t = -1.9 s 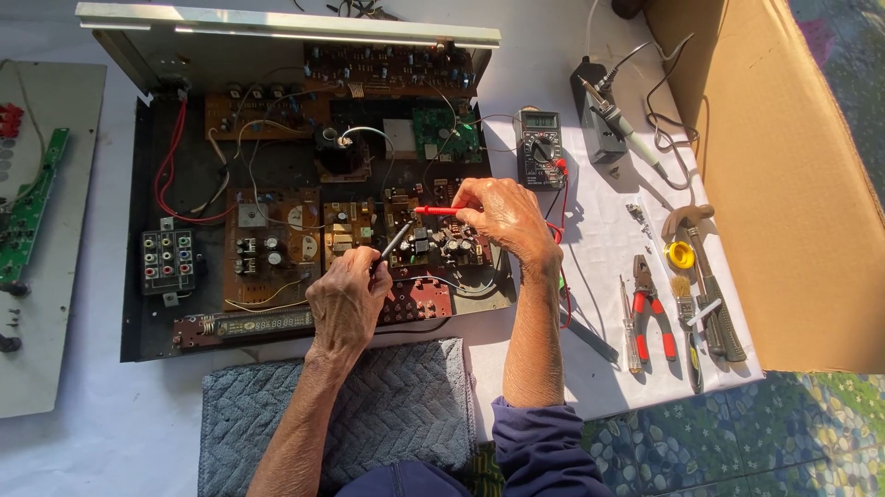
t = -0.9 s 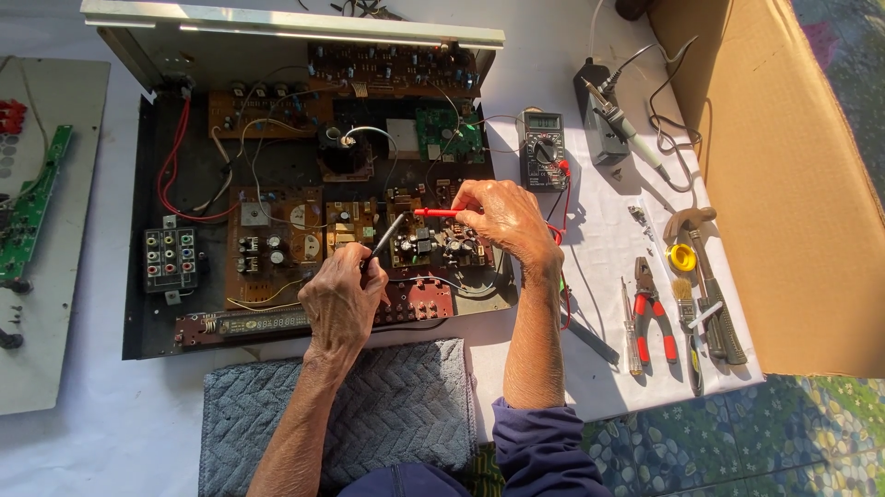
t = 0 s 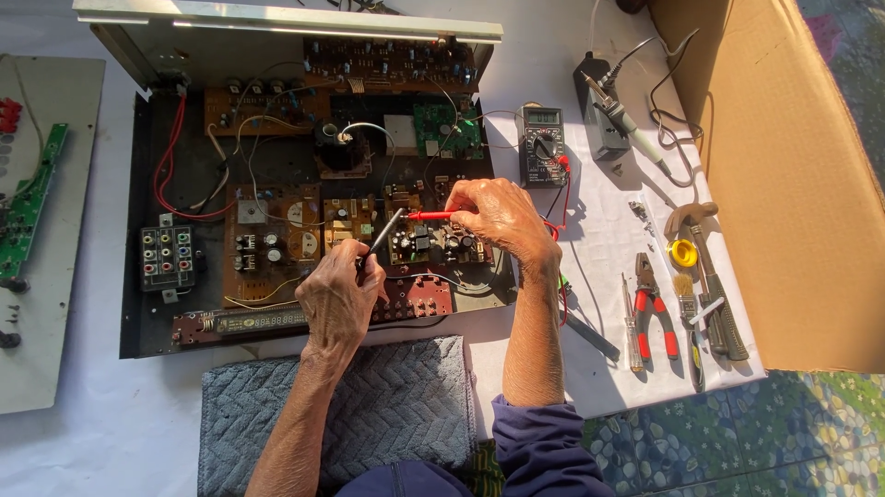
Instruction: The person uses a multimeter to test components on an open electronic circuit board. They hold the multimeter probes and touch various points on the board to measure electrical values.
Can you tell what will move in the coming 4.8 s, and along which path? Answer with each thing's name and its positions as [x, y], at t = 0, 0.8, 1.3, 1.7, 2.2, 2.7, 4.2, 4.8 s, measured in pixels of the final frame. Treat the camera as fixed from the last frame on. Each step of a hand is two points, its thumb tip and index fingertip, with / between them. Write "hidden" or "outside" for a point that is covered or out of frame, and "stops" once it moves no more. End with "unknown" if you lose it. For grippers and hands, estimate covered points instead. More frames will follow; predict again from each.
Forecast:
red multimeter probe: [437, 215] [432, 214] [434, 213] [435, 212] [438, 210] [438, 208] [444, 197] [443, 173]
right hand: [448, 216]/[450, 215] [444, 215]/[447, 216] [445, 215]/[447, 215] [447, 214]/[449, 213] [452, 212]/[452, 212] [453, 211]/[453, 211] [457, 203]/[458, 200] [458, 182]/[457, 178]

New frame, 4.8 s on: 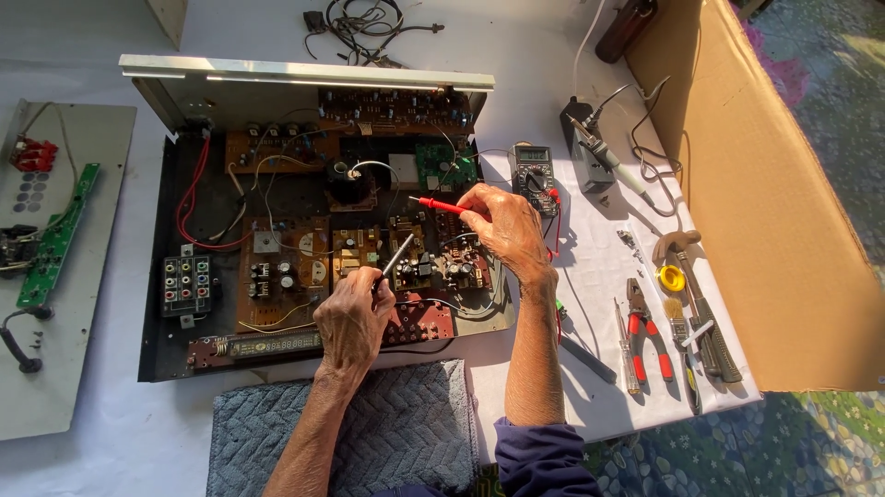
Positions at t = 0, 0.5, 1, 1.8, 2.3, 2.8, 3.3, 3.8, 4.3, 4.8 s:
red multimeter probe: [445, 207] [452, 188] [474, 149] [462, 144] [460, 144] [460, 144] [462, 145] [464, 147] [467, 146] [472, 146]
right hand: [459, 214]/[458, 211] [472, 201]/[468, 191] [486, 166]/[484, 156] [475, 161]/[472, 149] [471, 162]/[470, 150] [473, 164]/[470, 150] [477, 163]/[472, 149] [479, 161]/[475, 150] stops

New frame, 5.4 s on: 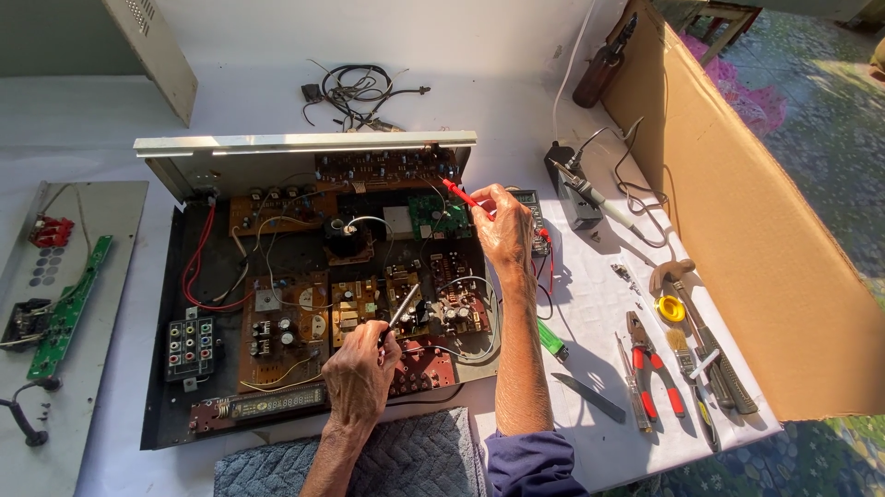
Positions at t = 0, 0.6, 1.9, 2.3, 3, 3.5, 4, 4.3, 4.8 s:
red multimeter probe: [463, 195] [463, 194] [461, 196] [464, 194] [453, 195] [452, 197] [447, 195] [446, 198] [437, 208]
right hand: [477, 208]/[472, 201] [479, 208]/[475, 201] [478, 209]/[472, 202] [479, 209]/[474, 202] [467, 210]/[464, 202] [467, 211]/[460, 202] [464, 211]/[459, 201] [461, 211]/[461, 205] [453, 219]/[451, 214]

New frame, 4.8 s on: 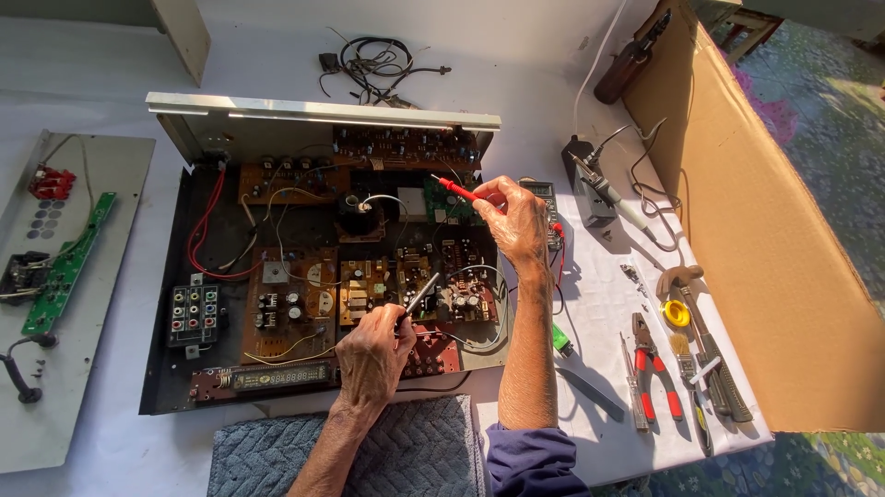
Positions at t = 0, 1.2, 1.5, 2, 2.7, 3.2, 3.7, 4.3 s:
red multimeter probe: [460, 191] [453, 212] [454, 214] [450, 218] [450, 224] [451, 230] [448, 233] [444, 235]
right hand: [475, 203]/[475, 198] [468, 219]/[467, 212] [468, 220]/[466, 214] [466, 224]/[464, 218] [465, 230]/[463, 224] [465, 233]/[463, 229] stops

